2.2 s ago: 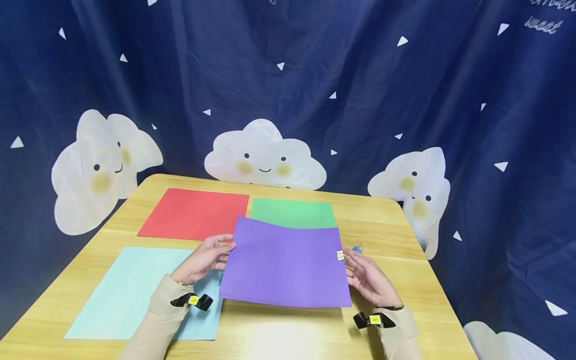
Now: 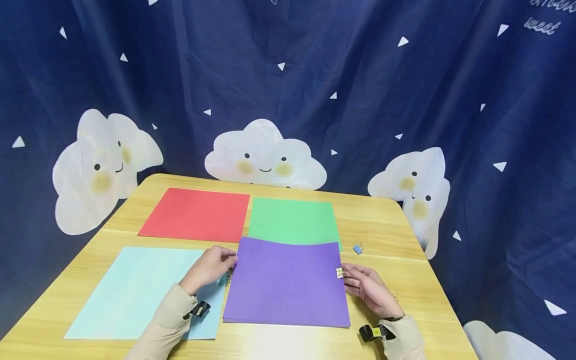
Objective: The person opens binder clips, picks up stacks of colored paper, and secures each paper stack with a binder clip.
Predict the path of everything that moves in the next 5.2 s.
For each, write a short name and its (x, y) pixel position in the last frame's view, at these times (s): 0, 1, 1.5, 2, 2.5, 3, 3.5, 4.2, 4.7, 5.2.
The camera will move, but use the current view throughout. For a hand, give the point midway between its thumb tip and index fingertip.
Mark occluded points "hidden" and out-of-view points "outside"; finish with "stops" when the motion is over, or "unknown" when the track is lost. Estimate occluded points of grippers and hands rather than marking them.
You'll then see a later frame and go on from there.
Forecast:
yellow binder clip: (340, 272) (346, 283) stops
left hand: (234, 259) (238, 270) (241, 267) (233, 253) (186, 216) (157, 212) (157, 222) (152, 225) (152, 225) (144, 220)
right hand: (342, 268) (348, 277) (350, 275) (353, 271) (363, 257) (370, 242) (361, 242) (362, 246) stops

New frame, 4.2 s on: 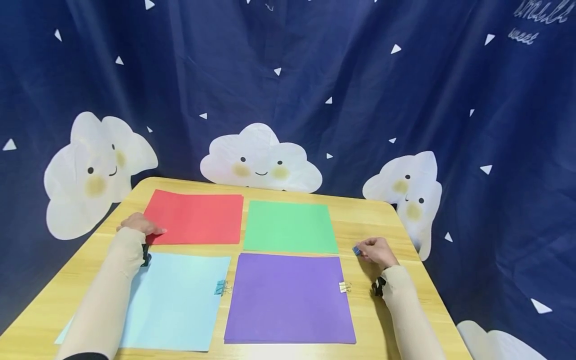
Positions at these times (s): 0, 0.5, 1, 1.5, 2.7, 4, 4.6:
red paper stack: (193, 218) (193, 219) (192, 219) (191, 219) (192, 204) (231, 212) (243, 218)
blue binder clip: (356, 250) (353, 248) (355, 250) (357, 247) (355, 243) (341, 240) (331, 232)
left hand: (147, 229) (147, 229) (138, 224) (137, 221) (136, 211) (176, 219) (187, 222)
right hand: (357, 248) (357, 249) (357, 249) (360, 245) (357, 243) (346, 242) (333, 234)

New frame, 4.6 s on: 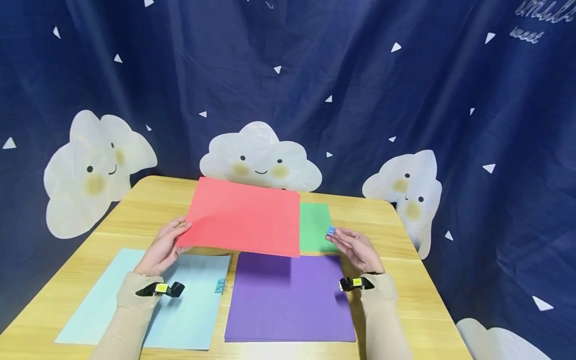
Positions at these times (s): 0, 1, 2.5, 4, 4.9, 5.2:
red paper stack: (243, 217) (252, 221) (256, 224) (254, 222) (235, 215) (224, 215)
blue binder clip: (331, 231) (315, 226) (309, 227) (307, 224) (288, 213) (277, 211)
left hand: (187, 221) (194, 224) (199, 226) (198, 226) (178, 218) (167, 216)
right hand: (334, 233) (318, 225) (312, 228) (309, 224) (290, 211) (277, 209)

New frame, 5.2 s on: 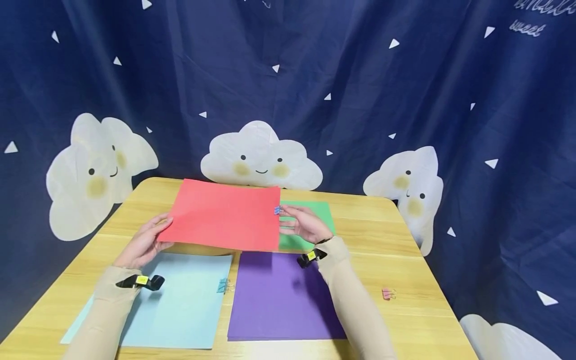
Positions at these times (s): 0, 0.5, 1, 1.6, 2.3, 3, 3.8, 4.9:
red paper stack: (224, 215) (209, 212) (203, 211) (195, 216) (191, 220) stops
blue binder clip: (277, 210) (262, 207) (254, 206) (249, 211) (242, 217) stops
left hand: (168, 217) (155, 212) (153, 208) (145, 211) (137, 215) (136, 213) (188, 211) (237, 220)
right hand: (278, 208) (259, 204) (250, 205) (239, 210) (233, 212) (236, 211) (293, 212) (379, 275)

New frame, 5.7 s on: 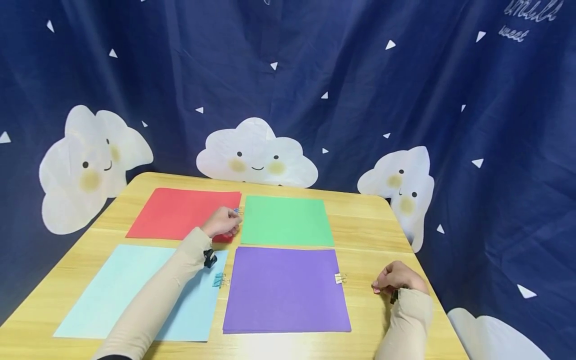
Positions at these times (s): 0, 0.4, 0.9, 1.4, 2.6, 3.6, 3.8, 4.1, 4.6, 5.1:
pink binder clip: (375, 289) (367, 270) (359, 252) stops
left hand: (239, 221) (240, 220) (248, 226) (261, 230) (252, 226) (254, 228) (255, 228) (253, 225) (255, 227) (252, 223)
right hand: (377, 288) (366, 269) (357, 250) (357, 251) (362, 253) stops

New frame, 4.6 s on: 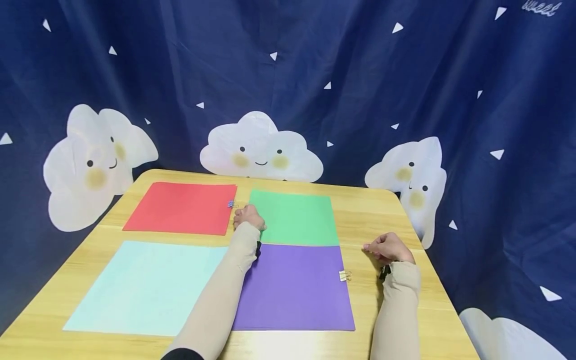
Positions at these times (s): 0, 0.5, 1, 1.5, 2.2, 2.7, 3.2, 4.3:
green paper stack: (292, 217) (293, 218) (293, 218) (291, 220) (289, 218) (288, 217) (288, 210) (282, 204)
pink binder clip: (365, 249) (366, 249) (365, 249) (366, 249) (367, 242) (366, 239) (367, 237) (360, 228)
left hand: (257, 224) (254, 220) (255, 221) (247, 221) (246, 215) (244, 213) (243, 208) (231, 204)
right hand: (367, 252) (367, 252) (367, 252) (367, 251) (373, 242) (372, 238) (371, 237) (359, 224)

